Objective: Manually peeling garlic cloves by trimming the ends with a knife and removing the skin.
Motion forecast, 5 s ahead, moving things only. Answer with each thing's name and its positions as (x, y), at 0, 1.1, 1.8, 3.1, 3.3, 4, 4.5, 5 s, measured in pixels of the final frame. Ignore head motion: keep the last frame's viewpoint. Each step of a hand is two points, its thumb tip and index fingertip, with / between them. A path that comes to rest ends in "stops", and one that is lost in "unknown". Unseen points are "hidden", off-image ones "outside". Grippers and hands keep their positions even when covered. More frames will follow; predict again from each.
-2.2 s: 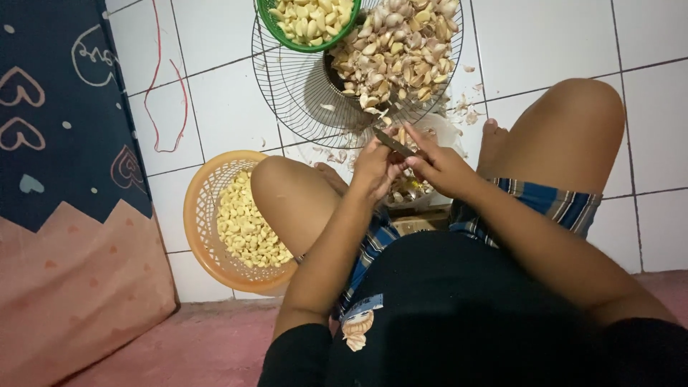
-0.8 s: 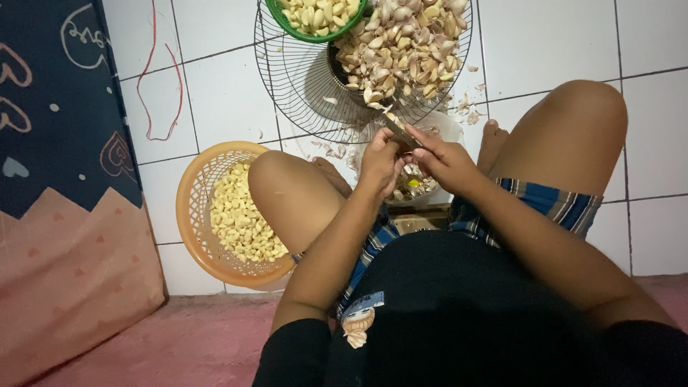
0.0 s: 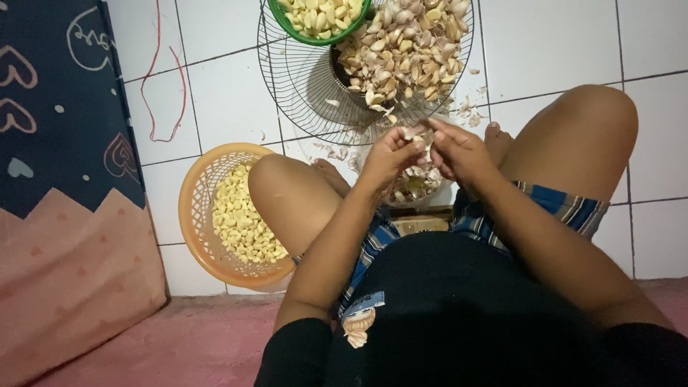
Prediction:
small kitchen knife: (423, 120) (421, 118) (421, 123) (403, 148) (403, 157) (413, 143) (412, 133) (408, 136)
garlic clove: (411, 134) (408, 135) (410, 135) (346, 107) hidden hidden hidden hidden
garlic clove: hidden hidden hidden hidden hidden (374, 103) (395, 92) (393, 125)
left hand: (418, 143)/(410, 137) (405, 143)/(399, 131) (406, 137)/(405, 125) (337, 95)/(349, 98) (307, 16)/(302, 9) (385, 122)/(387, 122) (398, 97)/(400, 82) (406, 128)/(402, 125)
right hand: (443, 134)/(434, 116) (439, 136)/(431, 114) (439, 139)/(426, 123) (416, 163)/(412, 153) (414, 167)/(409, 143) (426, 156)/(421, 131) (419, 150)/(420, 112) (417, 150)/(411, 118)

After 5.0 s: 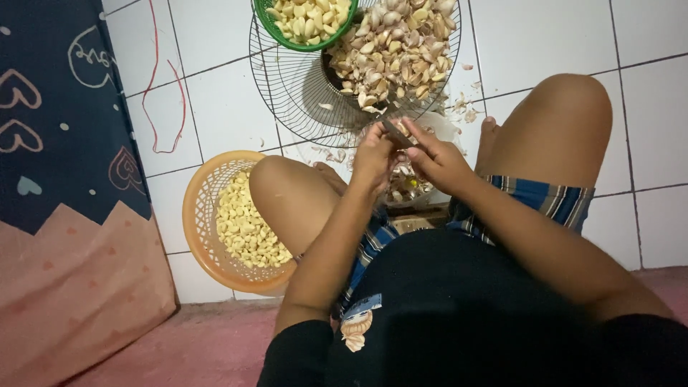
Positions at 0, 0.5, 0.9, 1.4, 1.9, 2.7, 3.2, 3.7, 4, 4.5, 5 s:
small kitchen knife: (400, 137) (406, 130) (418, 116) (417, 116) (406, 129) (406, 132) (410, 132) (412, 127) (418, 120) (409, 132) (414, 125)
garlic clove: (386, 127) (400, 132) (410, 127) (398, 126) (400, 129) (403, 134) (400, 139) (408, 137) (401, 130) (399, 134) (401, 128)
left hand: (399, 129)/(395, 126) (399, 133)/(393, 129) (414, 143)/(399, 122) (393, 128)/(395, 114) (392, 132)/(391, 120) (400, 138)/(396, 128) (404, 144)/(396, 134) (411, 145)/(402, 134) (398, 136)/(398, 121) (399, 143)/(391, 130) (391, 127)/(398, 119)
right hand: (409, 150)/(402, 119) (414, 138)/(403, 140) (431, 130)/(419, 115) (431, 132)/(417, 117) (420, 142)/(407, 119) (421, 144)/(411, 126) (416, 146)/(415, 110) (426, 139)/(417, 123) (433, 132)/(422, 118) (419, 148)/(407, 124) (430, 137)/(421, 114)

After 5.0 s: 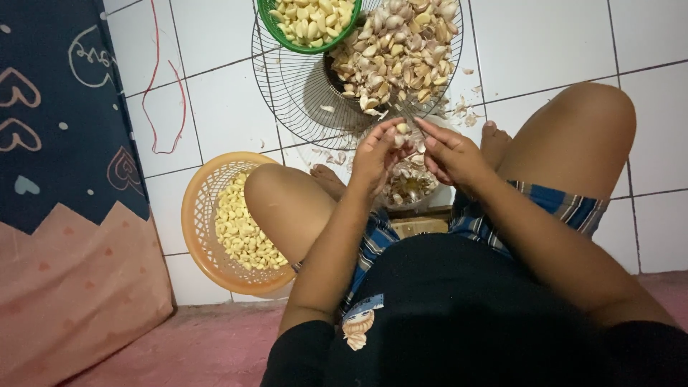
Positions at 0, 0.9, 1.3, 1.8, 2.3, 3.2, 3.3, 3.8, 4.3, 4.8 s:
small kitchen knife: (415, 127) (409, 142) (403, 147) (416, 131) (407, 154) (418, 129) (417, 129) (418, 123) (400, 135) (397, 150)
garlic clove: (402, 129) (394, 128) (392, 137) (389, 133) hidden hidden hidden hidden hidden hidden
garlic clove: hidden hidden hidden hidden hidden hidden (374, 121) (399, 114) (395, 138) (390, 135)
left hand: (392, 129)/(400, 120) (387, 128)/(391, 121) (394, 132)/(397, 134) (380, 132)/(382, 124) (277, 38)/(267, 24) (370, 131)/(368, 122) (374, 130)/(370, 124) (404, 120)/(405, 124) (397, 143)/(400, 145) (388, 133)/(390, 126)
right hand: (431, 139)/(422, 116) (427, 151)/(411, 132) (420, 158)/(405, 132) (430, 141)/(418, 123) (416, 168)/(412, 143) (428, 149)/(426, 124) (426, 148)/(425, 126) (428, 139)/(424, 110) (418, 152)/(411, 121) (408, 165)/(398, 130)

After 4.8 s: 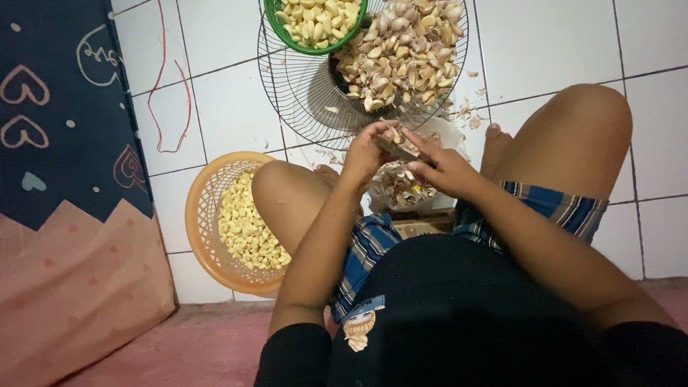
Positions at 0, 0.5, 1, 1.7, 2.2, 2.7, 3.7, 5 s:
small kitchen knife: (400, 149) (399, 148) (408, 133) (409, 133) (412, 122) (408, 139) (412, 134) (400, 160)
left hand: (391, 132)/(393, 125) (397, 136)/(394, 135) (402, 134)/(397, 129) (397, 135)/(395, 124) (395, 139)/(398, 130) (397, 139)/(396, 129) (387, 129)/(385, 125) (354, 97)/(351, 87)
right hand: (411, 165)/(402, 129) (413, 164)/(401, 134) (426, 144)/(416, 124) (421, 155)/(413, 128) (423, 144)/(419, 124) (426, 150)/(414, 130) (430, 151)/(416, 129) (415, 174)/(401, 163)

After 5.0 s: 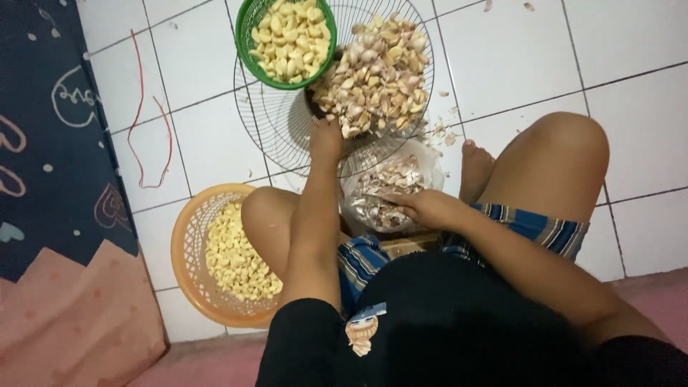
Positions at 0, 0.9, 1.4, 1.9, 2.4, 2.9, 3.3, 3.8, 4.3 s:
small kitchen knife: (385, 197) (405, 145) (380, 176) (389, 163) (404, 152) (386, 179) (388, 160) (390, 160) (397, 158)
garlic clove: hidden (366, 123) (370, 168) (385, 170) (388, 178) (382, 168) (381, 167) (390, 171) (395, 175)
left hand: (336, 131)/(333, 122) (364, 119)/(365, 119) (381, 172)/(379, 169) (381, 169)/(378, 166) (384, 177)/(386, 168) (376, 176)/(377, 161) (376, 174)/(377, 161) (385, 175)/(383, 167) (392, 183)/(389, 168)
right hand: (401, 210)/(386, 199) (416, 166)/(412, 134) (391, 192)/(379, 166) (404, 177)/(392, 163) (418, 161)/(409, 144) (394, 191)/(384, 163) (406, 177)/(395, 159) (405, 177)/(394, 164) (411, 171)/(400, 158)

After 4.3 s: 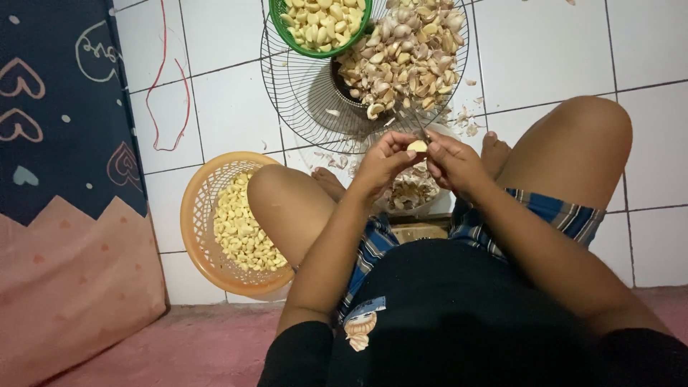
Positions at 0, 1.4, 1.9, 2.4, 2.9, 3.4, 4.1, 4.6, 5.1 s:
small kitchen knife: (421, 129) (417, 142) (417, 131) (420, 131) (433, 120) (413, 146) (416, 143) (415, 147) (404, 168)
garlic clove: (417, 146) (408, 145) (409, 142) (409, 140) (398, 140) (404, 145) (403, 140) (395, 133) (351, 100)
left hand: (413, 154)/(411, 139) (409, 154)/(403, 140) (406, 146)/(404, 134) (400, 138)/(405, 131) (398, 141)/(388, 124) (406, 151)/(396, 121) (405, 149)/(397, 126) (395, 136)/(385, 116) (340, 98)/(340, 95)
right hand: (435, 143)/(424, 129) (427, 153)/(417, 131) (436, 146)/(422, 131) (436, 144)/(425, 127) (443, 135)/(436, 117) (430, 156)/(416, 133) (435, 158)/(421, 128) (436, 159)/(418, 136) (424, 179)/(409, 164)

